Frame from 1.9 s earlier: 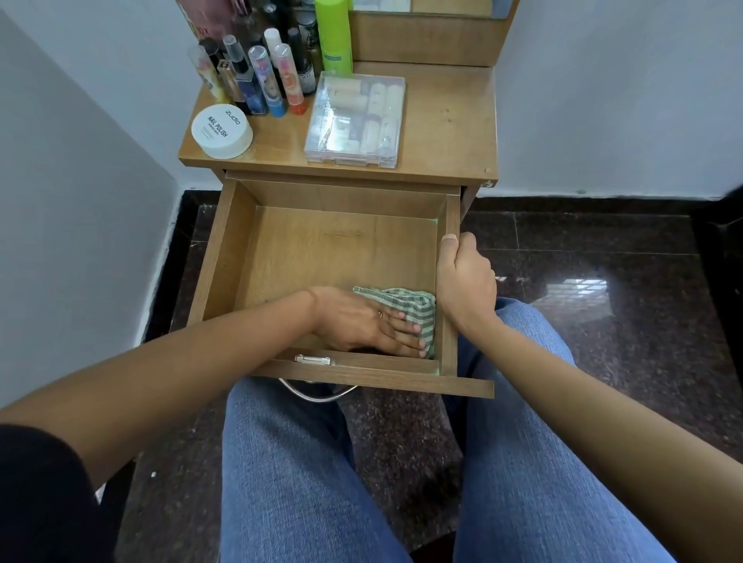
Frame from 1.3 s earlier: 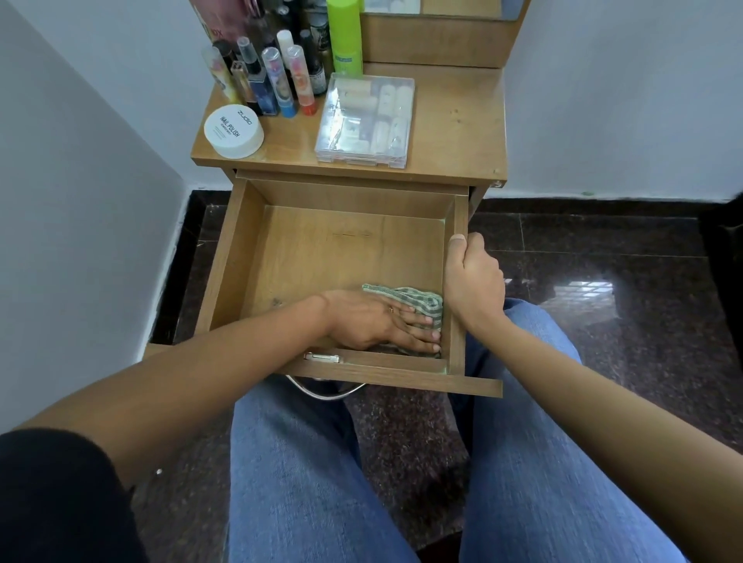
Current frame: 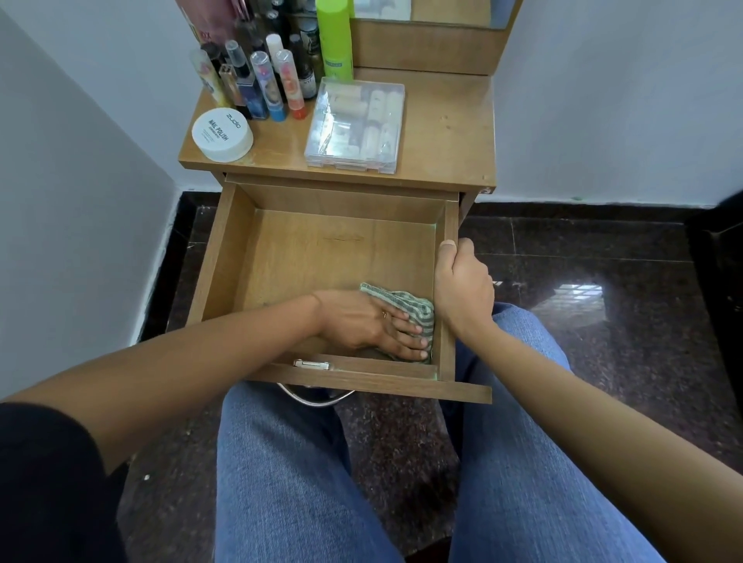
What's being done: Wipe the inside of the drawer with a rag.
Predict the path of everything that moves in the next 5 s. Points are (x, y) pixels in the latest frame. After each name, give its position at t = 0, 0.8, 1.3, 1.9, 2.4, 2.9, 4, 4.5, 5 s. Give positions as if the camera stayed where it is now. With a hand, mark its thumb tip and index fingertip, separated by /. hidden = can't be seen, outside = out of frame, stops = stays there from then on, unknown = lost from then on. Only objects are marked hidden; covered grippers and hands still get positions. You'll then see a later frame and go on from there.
green striped rag: (405, 312) (399, 302) (404, 314) (397, 285) (403, 316) (404, 314) (392, 235) (400, 241) (402, 245)
left hand: (392, 342)/(428, 349) (387, 329)/(429, 326) (391, 345)/(431, 354) (389, 313)/(431, 305) (391, 347)/(425, 355) (380, 335)/(434, 349) (399, 258)/(430, 222) (394, 267)/(432, 242) (409, 264)/(433, 227)

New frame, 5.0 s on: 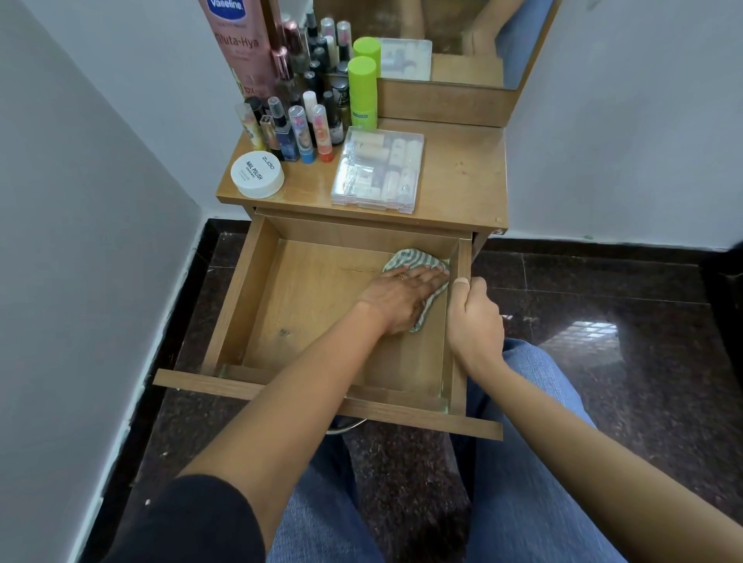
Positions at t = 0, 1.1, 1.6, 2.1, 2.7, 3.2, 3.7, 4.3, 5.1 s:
green striped rag: (416, 279) (351, 271) (355, 279) (416, 282) (323, 269) (332, 272) (406, 282) (301, 287) (298, 303)
left hand: (422, 297)/(446, 262) (369, 282)/(368, 245) (377, 291)/(370, 253) (436, 291)/(437, 256) (339, 276)/(333, 242) (356, 278)/(339, 245) (426, 304)/(425, 262) (324, 294)/(306, 260) (232, 301)/(233, 261)
right hand: (463, 277)/(456, 289) (462, 277)/(459, 288) (463, 276)/(459, 287) (462, 276)/(458, 290) (463, 277)/(459, 290) (464, 279)/(460, 288) (464, 277)/(460, 291) (464, 285)/(472, 277) (294, 329)/(277, 286)

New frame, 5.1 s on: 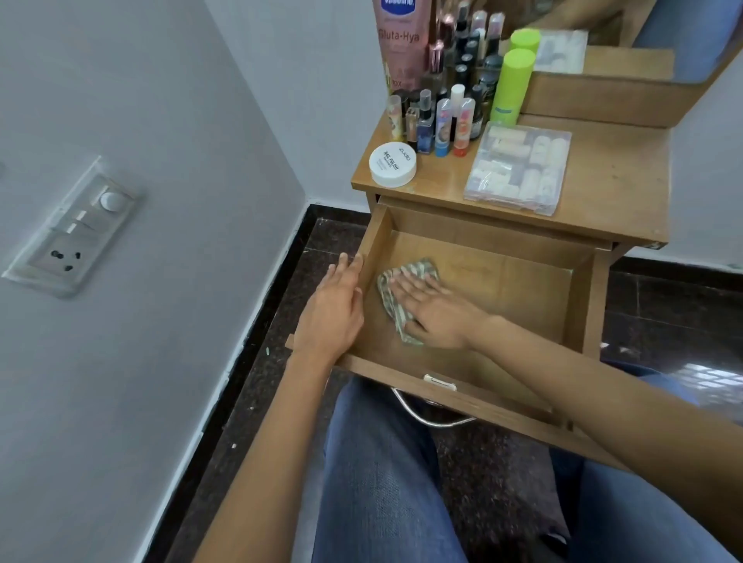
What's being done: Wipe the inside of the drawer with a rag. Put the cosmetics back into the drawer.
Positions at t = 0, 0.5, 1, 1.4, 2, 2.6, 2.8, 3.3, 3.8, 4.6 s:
green striped rag: (407, 295) (381, 330) (480, 357) (403, 265) (345, 323) (462, 372) (513, 385) (566, 317) (569, 341) (618, 155)
left hand: (354, 284)/(358, 247) (335, 284)/(339, 251) (318, 283)/(315, 258) (293, 287)/(287, 267) (287, 280)/(284, 269) (332, 282)/(316, 266) (345, 282)/(324, 265) (368, 290)/(349, 265) (367, 291)/(348, 271) (361, 288)/(344, 270)
right hand: (401, 319)/(390, 276) (416, 356)/(363, 346) (511, 373)/(474, 389) (430, 290)/(389, 249) (384, 343)/(325, 342) (485, 384)/(427, 376) (540, 392)/(483, 391) (591, 338)/(552, 335) (583, 375)/(536, 347) (633, 175)/(614, 137)

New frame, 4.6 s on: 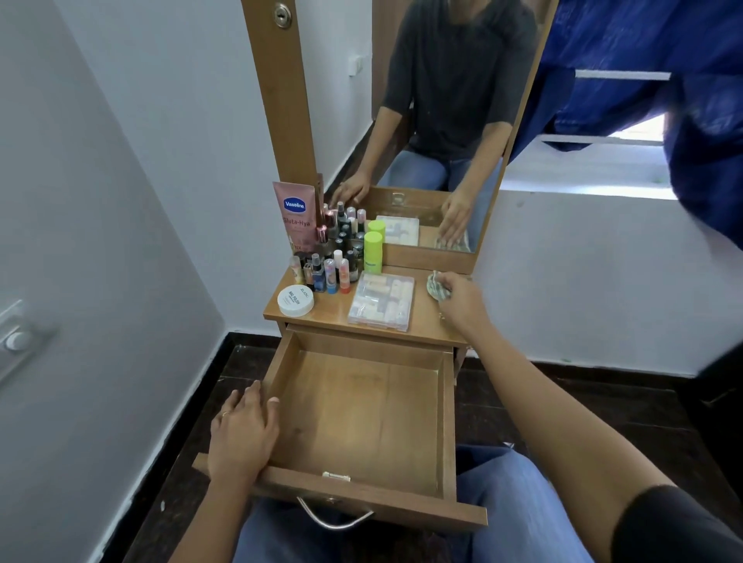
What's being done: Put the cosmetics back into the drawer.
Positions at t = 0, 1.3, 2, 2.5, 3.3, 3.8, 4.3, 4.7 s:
clear plastic box: (382, 301) (372, 301) (374, 379) (404, 392) (410, 393) (403, 396) stops
left hand: (270, 398)/(255, 383) (278, 399)/(265, 376) (348, 388)/(351, 393) (377, 392)/(381, 399) (381, 416)/(377, 402) (300, 395)/(278, 373) (276, 403)/(265, 375) (277, 403)/(265, 374)
right hand: (448, 301)/(435, 278) (385, 335)/(380, 308) (390, 408)/(379, 384) (435, 385)/(458, 365) (440, 387)/(453, 364) (421, 401)/(415, 366) (391, 341)/(380, 321) (379, 256)/(369, 225)

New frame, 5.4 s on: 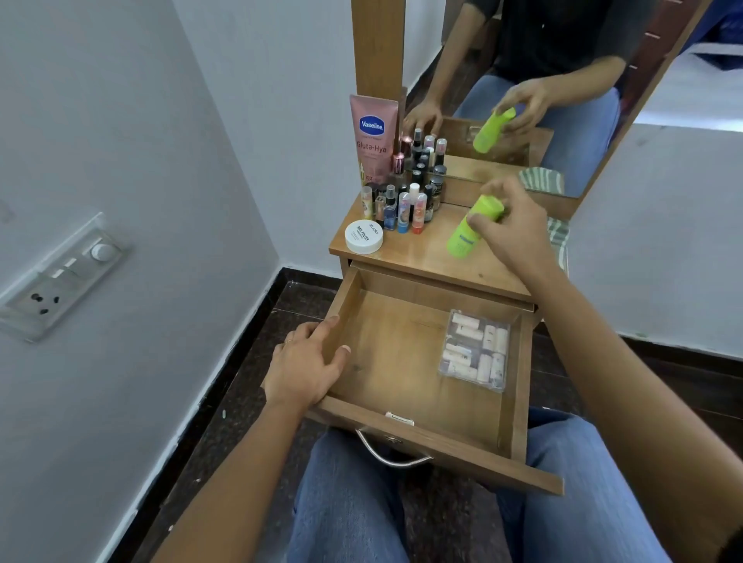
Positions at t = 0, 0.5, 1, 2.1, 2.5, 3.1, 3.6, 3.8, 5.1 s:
lime green bottle: (474, 226) (432, 326) (430, 319) (439, 308) stops
pink and red lip balm tube: (419, 214) (419, 214) (419, 214) (419, 214) (419, 214) (427, 222) (351, 378) (342, 385) (318, 379)
left hand: (344, 341)/(333, 310) (345, 345)/(332, 314) (345, 344)/(333, 314) (345, 341)/(329, 312) (345, 340)/(328, 310) (339, 337)/(323, 312) (312, 330)/(306, 317) (301, 327)/(302, 319) (295, 324)/(301, 336)
right hand: (474, 215)/(484, 195) (430, 325)/(440, 301) (423, 339)/(438, 317) (427, 337)/(453, 321) (426, 212)/(428, 186) (434, 214)/(435, 211) (361, 377)/(349, 370) (359, 389)/(345, 387) (413, 219)/(413, 189)

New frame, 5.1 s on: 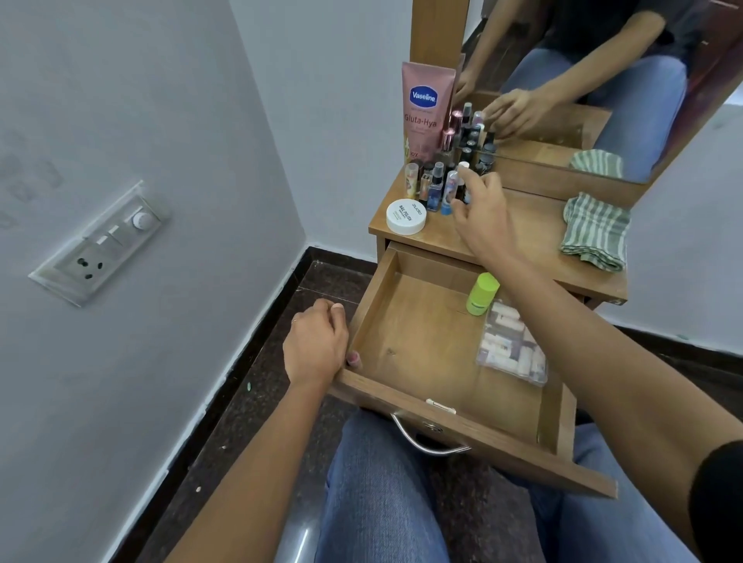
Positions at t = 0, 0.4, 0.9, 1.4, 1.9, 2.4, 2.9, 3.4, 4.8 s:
lilac and blue lip balm tube: (448, 193) (446, 194) (434, 232) (372, 365) (365, 363) stops
yellow lip balm tube: (411, 180) (411, 180) (411, 180) (411, 180) (411, 180) (411, 180) (403, 179) (395, 356) (380, 370)
right hand: (460, 200)/(462, 167) (450, 183)/(460, 178) (448, 214)/(446, 220) (380, 369)/(371, 366) (384, 351)/(375, 346) (418, 164)/(412, 143) (415, 154)/(410, 144) (397, 350)/(399, 344) (394, 376)/(384, 375)

